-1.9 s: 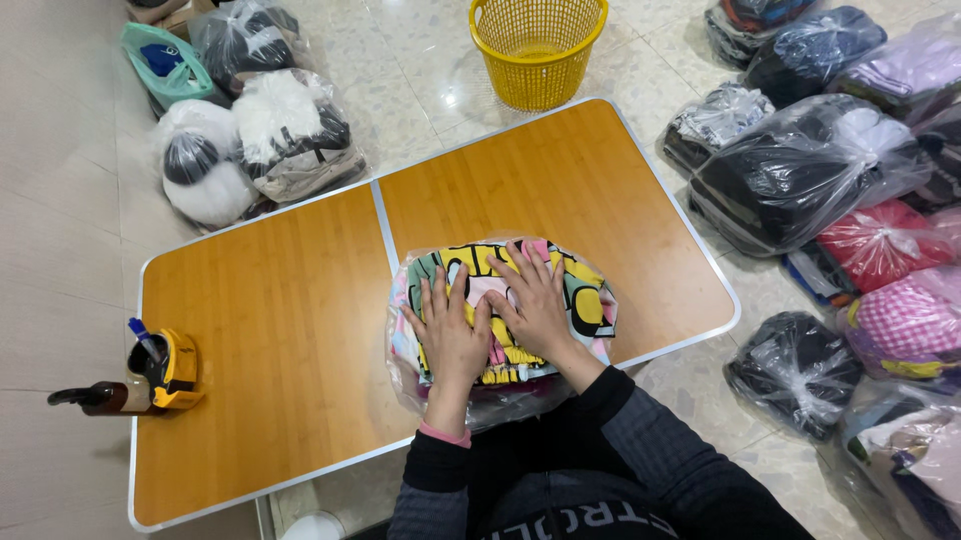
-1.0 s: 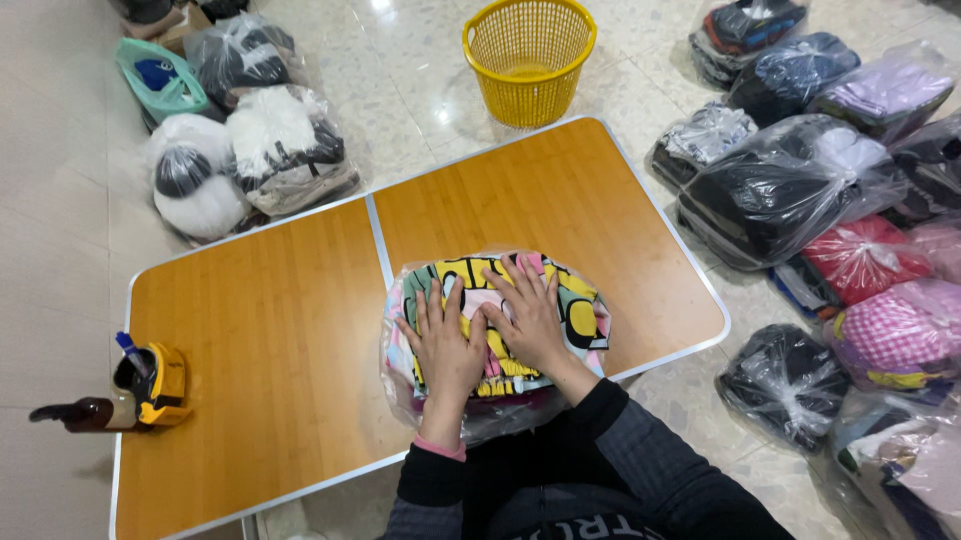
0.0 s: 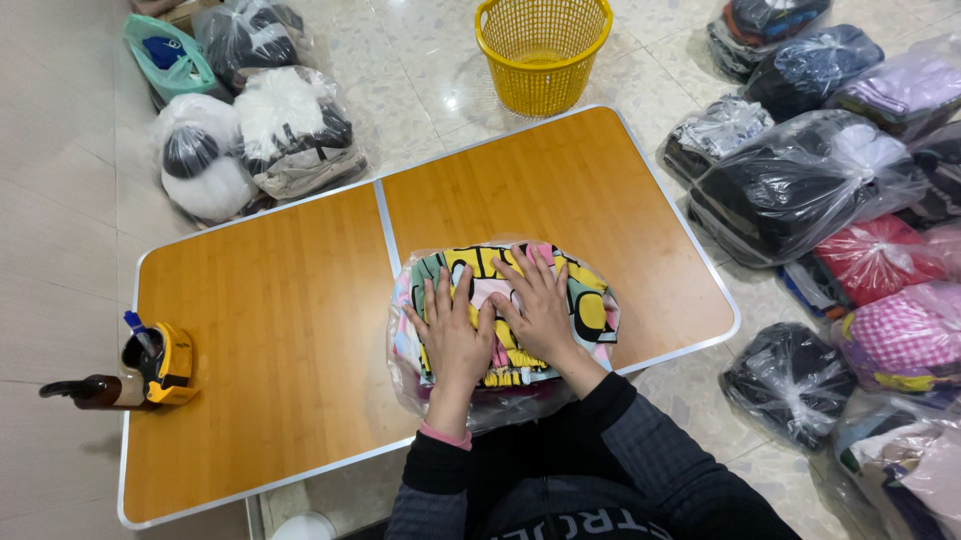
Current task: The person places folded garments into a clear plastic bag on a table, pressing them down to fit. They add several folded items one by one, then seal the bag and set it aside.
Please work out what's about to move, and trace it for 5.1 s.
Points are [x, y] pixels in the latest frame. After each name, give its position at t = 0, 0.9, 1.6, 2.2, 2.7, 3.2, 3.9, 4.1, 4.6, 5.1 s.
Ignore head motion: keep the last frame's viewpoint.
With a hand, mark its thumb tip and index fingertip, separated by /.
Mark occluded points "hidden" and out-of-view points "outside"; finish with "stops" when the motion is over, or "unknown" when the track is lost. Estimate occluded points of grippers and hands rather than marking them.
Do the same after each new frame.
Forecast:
clear plastic bag of colorful folded clothes: [500, 336] [500, 336] [500, 336] [500, 336] [500, 336] [500, 336] [500, 336] [500, 336] [502, 328] [520, 327]
left hand: [489, 303]/[466, 268] [489, 306]/[464, 271] [490, 305]/[465, 270] [489, 305]/[465, 270] [489, 305]/[463, 270] [490, 304]/[465, 271] [513, 321]/[479, 280] [539, 344]/[509, 294] [576, 352]/[545, 293] [568, 344]/[567, 315]
right hand: [493, 299]/[496, 261] [492, 302]/[496, 264] [493, 301]/[496, 263] [492, 301]/[495, 263] [492, 300]/[495, 263] [496, 299]/[496, 265] [541, 282]/[541, 253] [602, 280]/[606, 256] [602, 332]/[605, 313] [643, 304]/[634, 313]

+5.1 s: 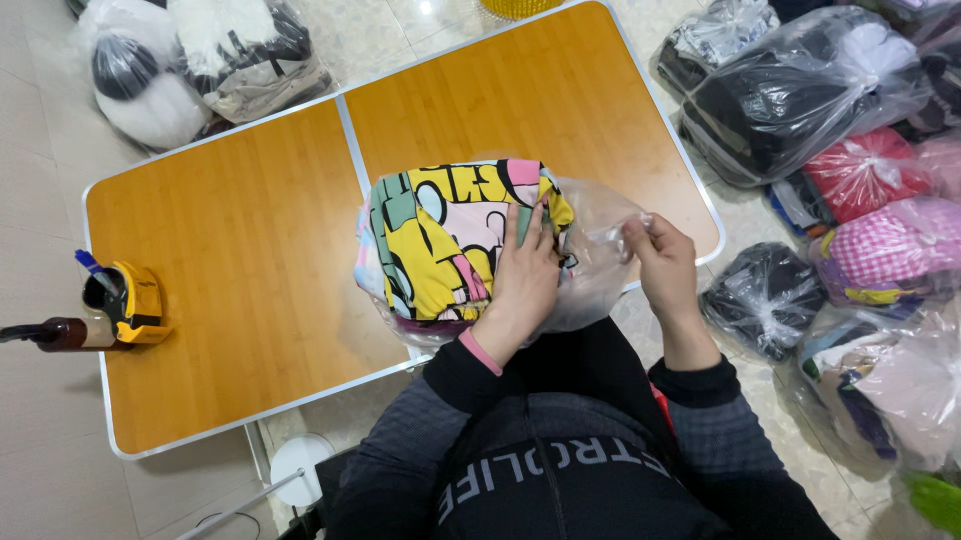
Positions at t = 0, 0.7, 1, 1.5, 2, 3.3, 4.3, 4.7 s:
clear plastic bag of colorful folded clothes: [499, 252] [492, 262] [479, 266] [474, 245] [488, 250] [450, 254] [477, 257] [477, 257]
left hand: [549, 269]/[549, 239] [523, 246]/[498, 190] [522, 244]/[496, 189] [408, 227]/[404, 205] [371, 266]/[384, 270] [445, 239]/[447, 217] [472, 221]/[459, 188] [473, 222]/[458, 187]
right hand: [630, 224]/[620, 234] [625, 292]/[607, 275] [627, 251]/[606, 225] [413, 324]/[380, 285] [398, 279]/[396, 218] [456, 238]/[441, 191] [487, 224]/[479, 188] [480, 223]/[479, 187]

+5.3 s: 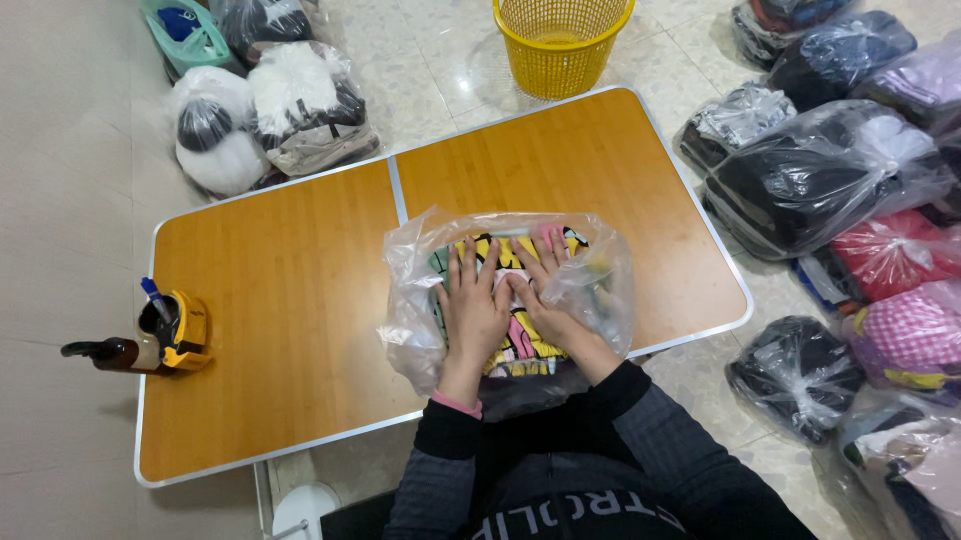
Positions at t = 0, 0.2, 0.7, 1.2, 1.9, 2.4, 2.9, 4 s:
right hand: [512, 280]/[515, 243] [513, 280]/[515, 243] [499, 270]/[500, 242] stops

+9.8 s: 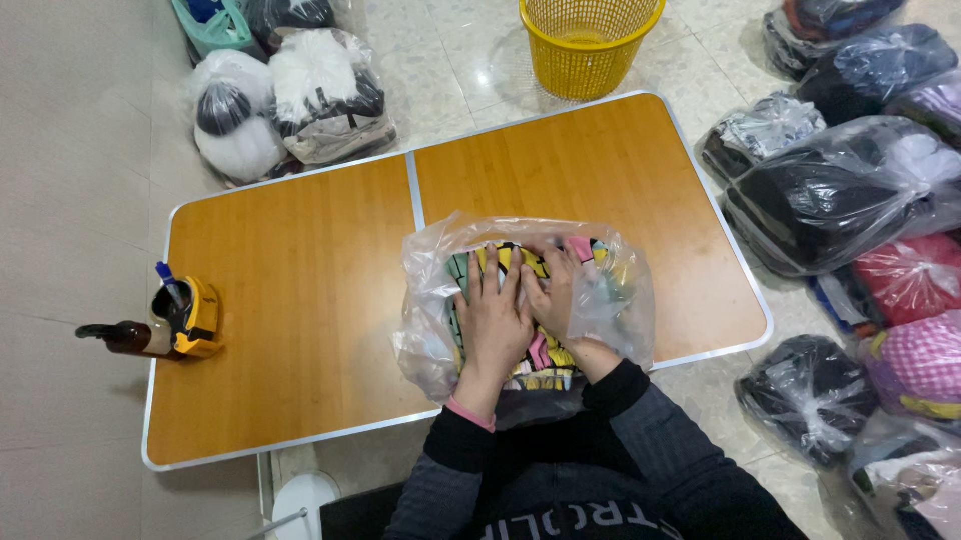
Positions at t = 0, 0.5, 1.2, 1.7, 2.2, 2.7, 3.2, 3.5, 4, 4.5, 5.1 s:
left hand: [526, 294]/[516, 252] [526, 291]/[518, 250] [526, 293]/[517, 249] [527, 293]/[515, 248] [531, 291]/[507, 245] [528, 294]/[508, 246] [528, 292]/[505, 244] [529, 287]/[495, 244] [530, 287]/[495, 243] [534, 285]/[500, 243] [535, 287]/[504, 242]
right hand: [527, 268]/[529, 249] [526, 266]/[527, 251] [526, 265]/[528, 246] [527, 264]/[525, 247] [524, 267]/[521, 244] [526, 266]/[521, 253] [522, 268]/[520, 248] [535, 268]/[532, 260] [538, 287]/[543, 284] [544, 290]/[550, 278] [537, 291]/[551, 280]

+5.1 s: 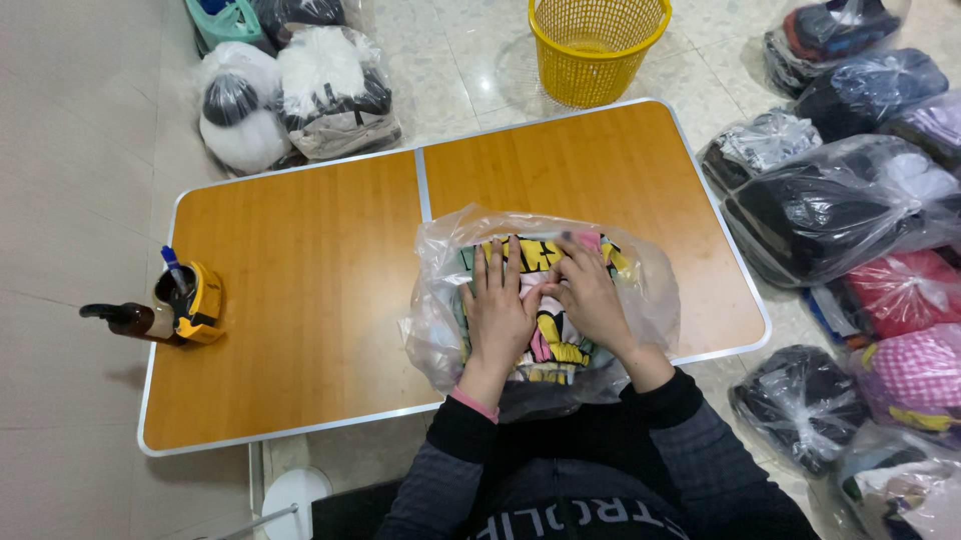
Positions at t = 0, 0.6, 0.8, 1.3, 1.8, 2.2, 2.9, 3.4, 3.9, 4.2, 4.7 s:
right hand: [543, 288]/[557, 277] [561, 259]/[557, 258] [543, 273]/[546, 270] [537, 279]/[547, 273] [545, 275]/[552, 270] [544, 278]/[550, 274] [541, 282]/[554, 280] [554, 273]/[546, 274] [547, 289]/[554, 284] [544, 287]/[555, 279] [540, 286]/[550, 283]

